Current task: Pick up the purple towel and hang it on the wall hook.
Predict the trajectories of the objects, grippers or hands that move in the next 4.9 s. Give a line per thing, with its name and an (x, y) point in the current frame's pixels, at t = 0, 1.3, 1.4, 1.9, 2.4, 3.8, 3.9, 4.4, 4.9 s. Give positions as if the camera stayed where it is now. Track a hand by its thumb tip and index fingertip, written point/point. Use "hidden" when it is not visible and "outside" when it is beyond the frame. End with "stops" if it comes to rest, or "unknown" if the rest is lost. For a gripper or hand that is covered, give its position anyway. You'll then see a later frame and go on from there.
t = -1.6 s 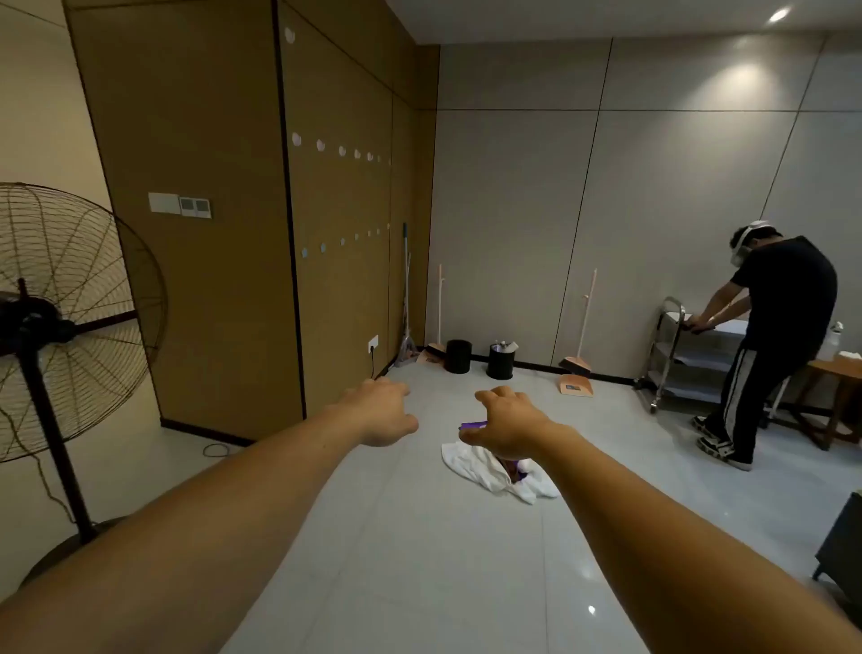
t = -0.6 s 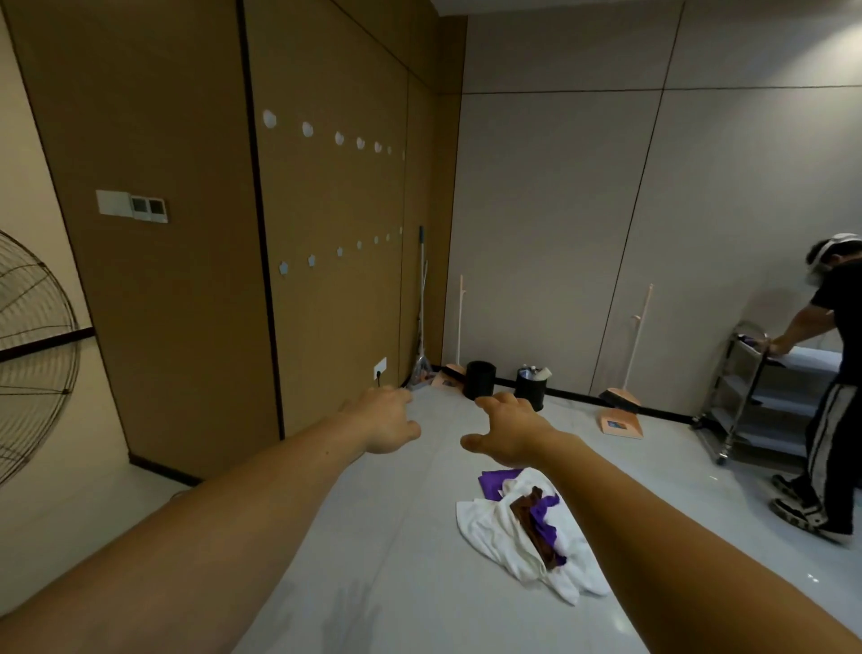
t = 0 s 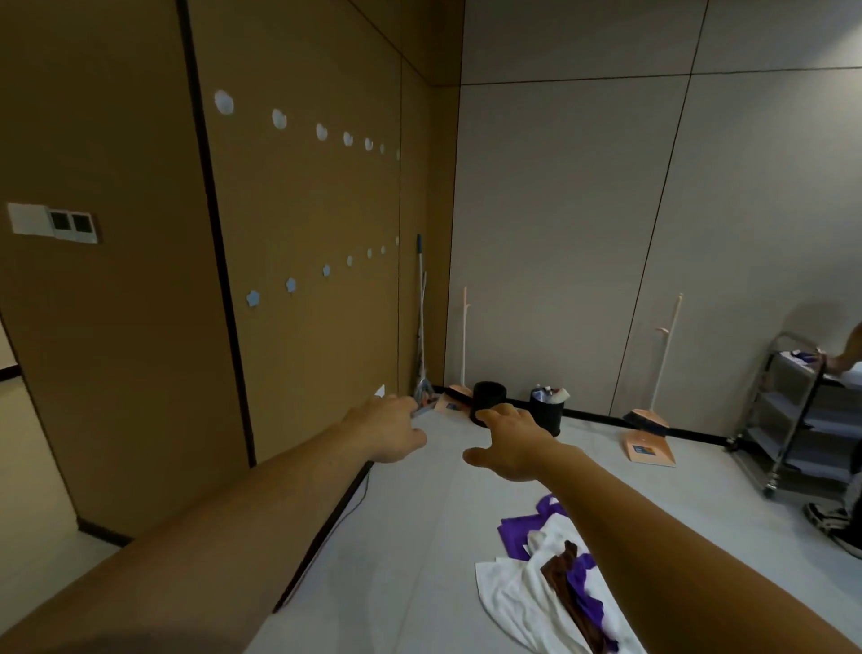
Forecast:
purple towel: (583, 588) (583, 588) (583, 588) (583, 588) (583, 588) (583, 567) (587, 551) (580, 444) (543, 372)
left hand: (420, 432)/(412, 402) (436, 328)/(432, 325) (434, 326)/(430, 322) (472, 351)/(468, 345) (518, 393)/(519, 393) (561, 558)/(563, 556) (567, 543)/(572, 538) (581, 417)/(578, 413) (536, 340)/(531, 343)
right hand: (462, 453)/(477, 409) (451, 337)/(456, 327) (449, 335)/(454, 324) (479, 355)/(485, 348) (524, 395)/(535, 394) (586, 579)/(589, 589) (587, 552)/(588, 560) (580, 414)/(587, 423) (556, 333)/(554, 335)

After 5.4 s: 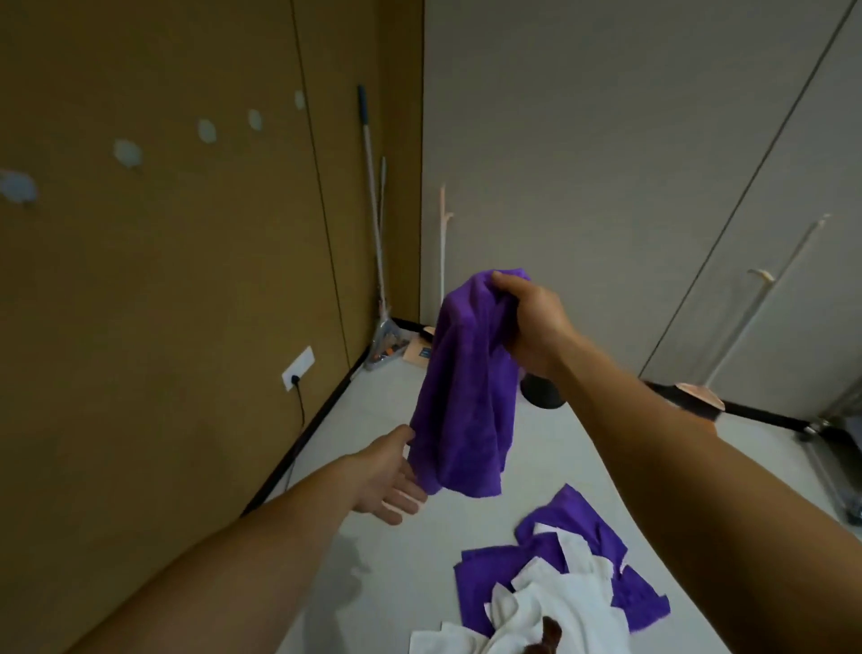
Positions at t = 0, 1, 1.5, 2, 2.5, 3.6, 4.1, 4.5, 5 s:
purple towel: (469, 384) (268, 403) (240, 401) (244, 385) (214, 402) (144, 374) (73, 356) (92, 322) (82, 277)
left hand: (419, 435)/(424, 483) (114, 324)/(100, 314) (50, 317)/(57, 289) (73, 337)/(73, 329) (25, 359)/(21, 344) outside outside outside/(4, 247) outside
right hand: (483, 281)/(477, 291) (376, 288)/(398, 300) (342, 283)/(368, 270) (339, 273)/(350, 260) (328, 280)/(326, 259) (144, 274)/(164, 261) (90, 247)/(79, 242) (63, 213)/(78, 224) (45, 185)/(56, 197)

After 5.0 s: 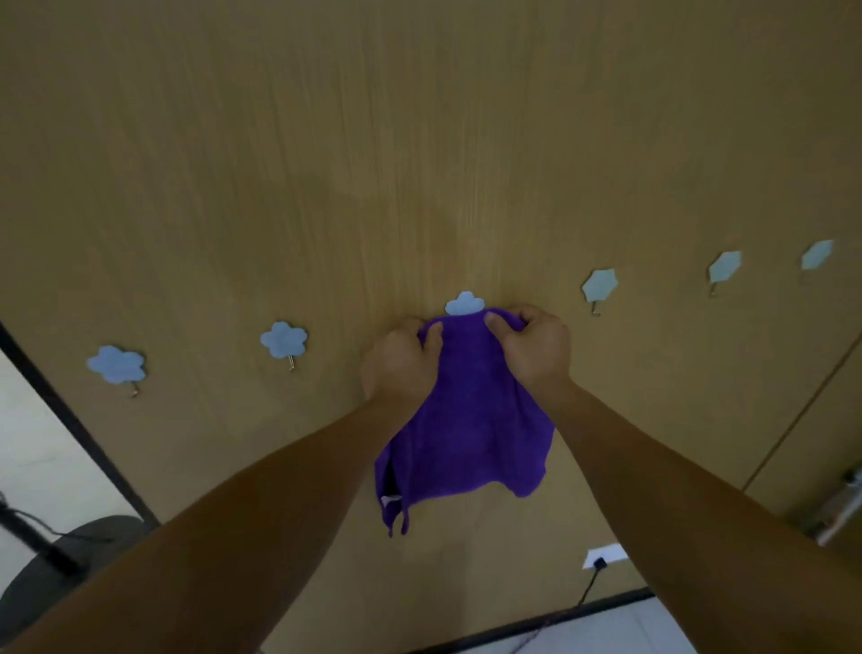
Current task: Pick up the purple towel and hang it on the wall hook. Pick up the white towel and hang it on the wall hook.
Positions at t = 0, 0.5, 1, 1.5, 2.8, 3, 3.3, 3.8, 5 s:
purple towel: (465, 411) (470, 444) (475, 449) (468, 452) (448, 451) stops
left hand: (433, 319)/(427, 342) (460, 369)/(460, 382) (467, 381)/(465, 344) (437, 382)/(454, 365) outside outside unknown
right hand: (491, 311)/(494, 321) (472, 354)/(489, 374) (477, 376)/(468, 343) (490, 382)/(474, 374) outside outside unknown

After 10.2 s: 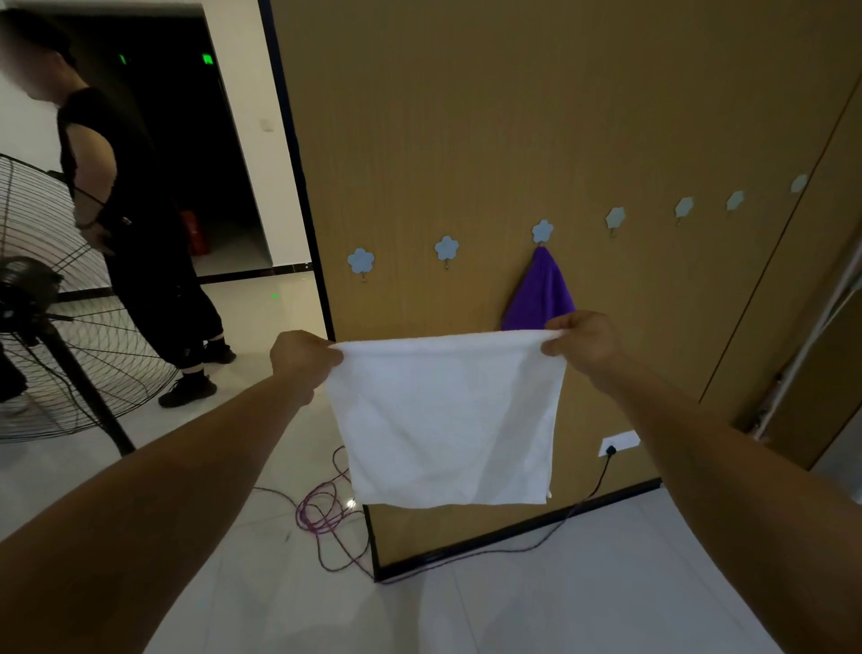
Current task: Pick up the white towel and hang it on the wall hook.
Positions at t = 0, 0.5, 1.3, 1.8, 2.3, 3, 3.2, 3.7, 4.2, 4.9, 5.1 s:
white towel: (448, 418) (448, 414) (455, 446) (387, 404) (380, 363) (375, 344) (374, 349) (369, 363) (376, 349) (379, 358) (379, 357)
left hand: (333, 358)/(333, 354) (326, 355)/(327, 349) (321, 338)/(334, 320) (356, 331)/(343, 351) (343, 283)/(338, 298) (353, 294)/(348, 311) (362, 293)/(351, 306) (367, 294)/(362, 285) (370, 313)/(369, 308) (361, 338)/(362, 334) (372, 328)/(362, 319)
right hand: (543, 349)/(547, 329) (546, 341)/(546, 324) (484, 315)/(492, 315) (414, 320)/(427, 326) (389, 280)/(399, 288) (375, 281)/(384, 284) (370, 285)/(381, 290) (365, 295)/(362, 291) (384, 315)/(378, 308) (399, 373)/(401, 360) (393, 371)/(400, 348)

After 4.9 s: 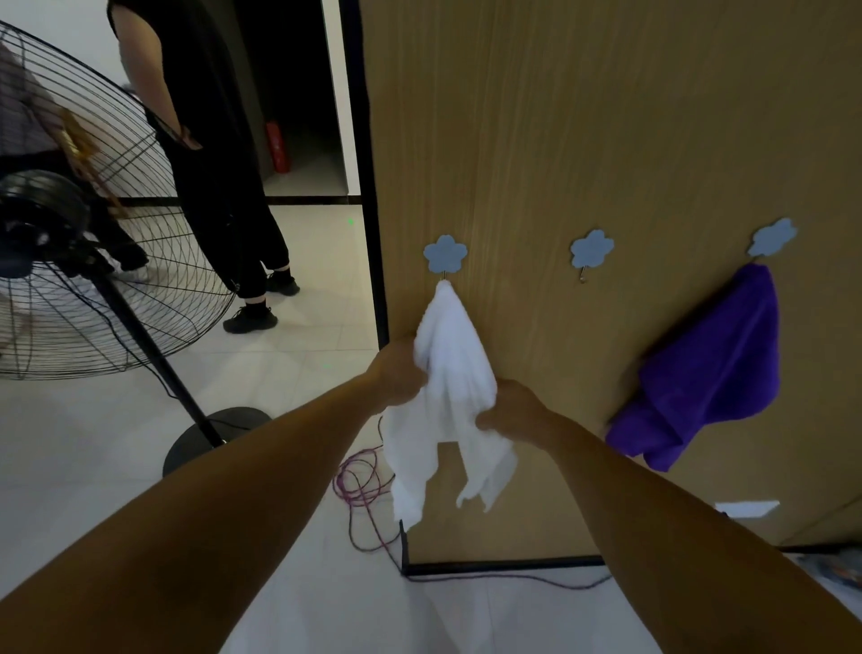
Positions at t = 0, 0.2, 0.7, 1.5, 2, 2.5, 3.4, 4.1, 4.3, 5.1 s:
left hand: (428, 367)/(430, 355) (446, 355)/(433, 335) (448, 318)/(432, 297) (443, 308)/(443, 305) (433, 287)/(441, 290) (437, 296)/(435, 302) (435, 284)/(430, 289) (436, 331)/(439, 315) (430, 340)/(435, 322) (444, 368)/(417, 337)
right hand: (474, 421)/(479, 393) (466, 419)/(479, 377) (478, 449)/(479, 424) (475, 318)/(475, 291) (449, 293)/(445, 303) (460, 286)/(456, 291) (450, 286)/(447, 285) (449, 325)/(448, 299) (439, 333)/(445, 316) (442, 378)/(466, 340)

